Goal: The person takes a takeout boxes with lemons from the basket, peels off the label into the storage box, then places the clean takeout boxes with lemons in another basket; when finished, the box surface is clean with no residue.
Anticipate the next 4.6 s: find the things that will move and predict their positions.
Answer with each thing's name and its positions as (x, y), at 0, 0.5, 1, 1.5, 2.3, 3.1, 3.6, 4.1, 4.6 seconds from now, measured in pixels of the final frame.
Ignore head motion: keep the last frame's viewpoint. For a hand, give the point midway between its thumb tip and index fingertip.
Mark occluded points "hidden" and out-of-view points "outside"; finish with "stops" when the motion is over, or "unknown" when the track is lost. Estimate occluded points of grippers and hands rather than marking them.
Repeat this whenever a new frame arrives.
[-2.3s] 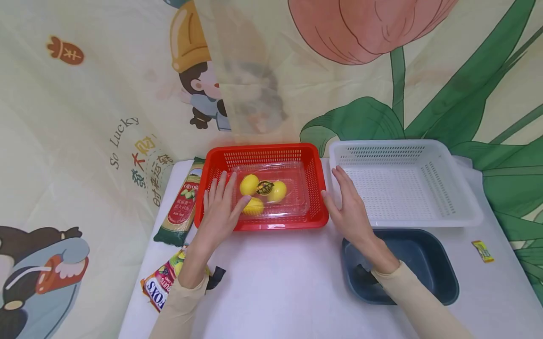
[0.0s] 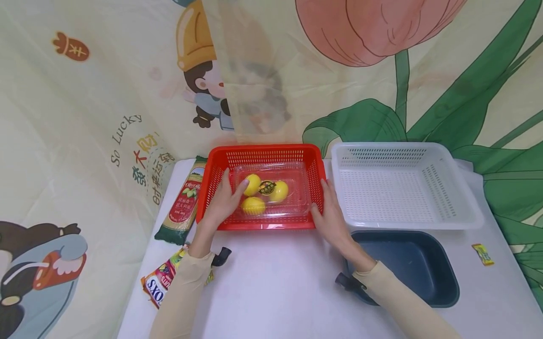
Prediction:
clear plastic takeout box with lemons: (271, 189) (272, 190) (272, 190) (272, 190) (272, 191) (271, 187) (267, 182) (263, 182) (256, 197)
round black and gold sticker label: (267, 187) (267, 188) (268, 188) (268, 187) (269, 187) (267, 183) (261, 178) (256, 179) (249, 197)
left hand: (235, 175) (234, 178) (242, 185) (243, 189) (239, 174) (236, 170) (229, 165) (223, 164) (214, 174)

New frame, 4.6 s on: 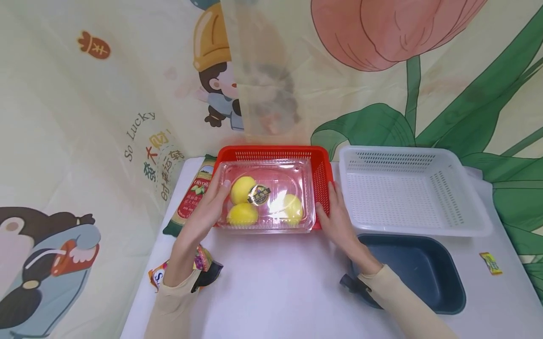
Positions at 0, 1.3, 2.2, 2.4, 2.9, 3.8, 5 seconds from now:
clear plastic takeout box with lemons: (266, 196) (256, 263) (268, 272) stops
round black and gold sticker label: (259, 195) (247, 265) (261, 275) (262, 273) stops
left hand: (225, 171) (212, 234) (231, 245) stops
right hand: (322, 192) (323, 191) (323, 191) (322, 191) (323, 192) (322, 191) (263, 267)

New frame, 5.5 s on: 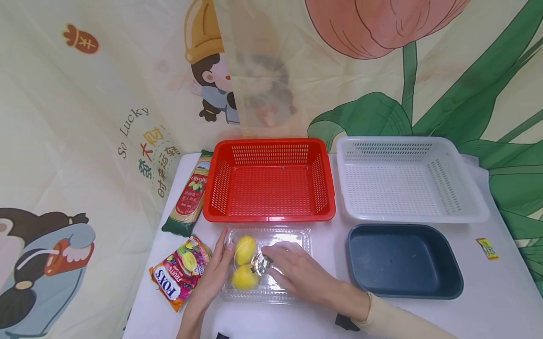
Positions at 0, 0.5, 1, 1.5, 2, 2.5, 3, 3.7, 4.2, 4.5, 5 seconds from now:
round black and gold sticker label: (261, 264) (260, 265) (258, 265) (255, 265) (257, 261) (259, 257) (262, 256) (326, 226) (373, 235) (381, 248) (376, 253)
right hand: (262, 263) (260, 266) (249, 270) (250, 267) (251, 268) (257, 264) (263, 261) (334, 232) (379, 243) (384, 254) (378, 257)

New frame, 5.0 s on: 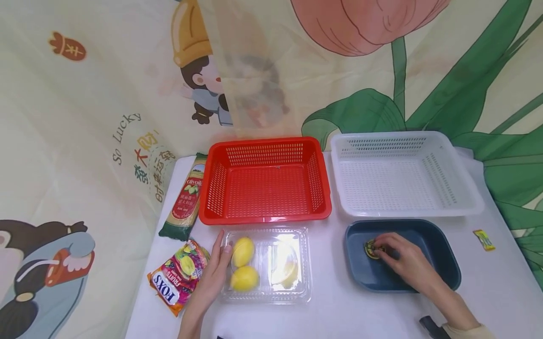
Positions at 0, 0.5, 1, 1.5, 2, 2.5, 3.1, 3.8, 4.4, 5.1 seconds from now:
right hand: (375, 253) (372, 254) (369, 253) (369, 253) (369, 252) (368, 246) (378, 217) (429, 166) (452, 159) (454, 166)

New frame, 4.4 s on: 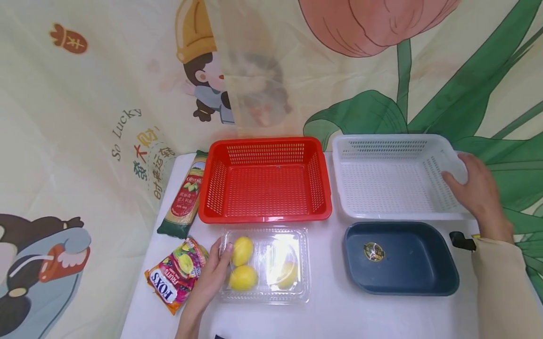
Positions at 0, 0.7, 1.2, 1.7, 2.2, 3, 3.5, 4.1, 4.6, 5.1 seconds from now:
clear plastic takeout box with lemons: (264, 266) (264, 266) (266, 266) (266, 267) (268, 270) (270, 270) (282, 248) (312, 216) (333, 194) (364, 182)
left hand: (226, 241) (227, 241) (228, 242) (228, 237) (232, 239) (230, 232) (241, 207) (269, 178) (290, 156) (319, 146)

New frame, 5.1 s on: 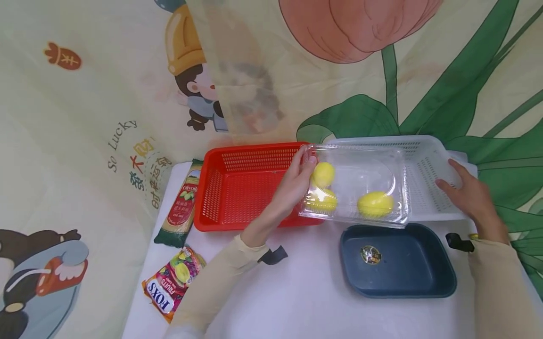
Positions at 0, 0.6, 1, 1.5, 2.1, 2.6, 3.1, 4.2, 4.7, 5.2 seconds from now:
clear plastic takeout box with lemons: (356, 185) (393, 173) (398, 174) (395, 175) (395, 176) (395, 178) (393, 179) (392, 182) stops
left hand: (310, 150) (343, 142) (352, 147) (351, 152) (354, 157) (354, 158) (354, 159) (353, 160) (352, 157) (368, 146)

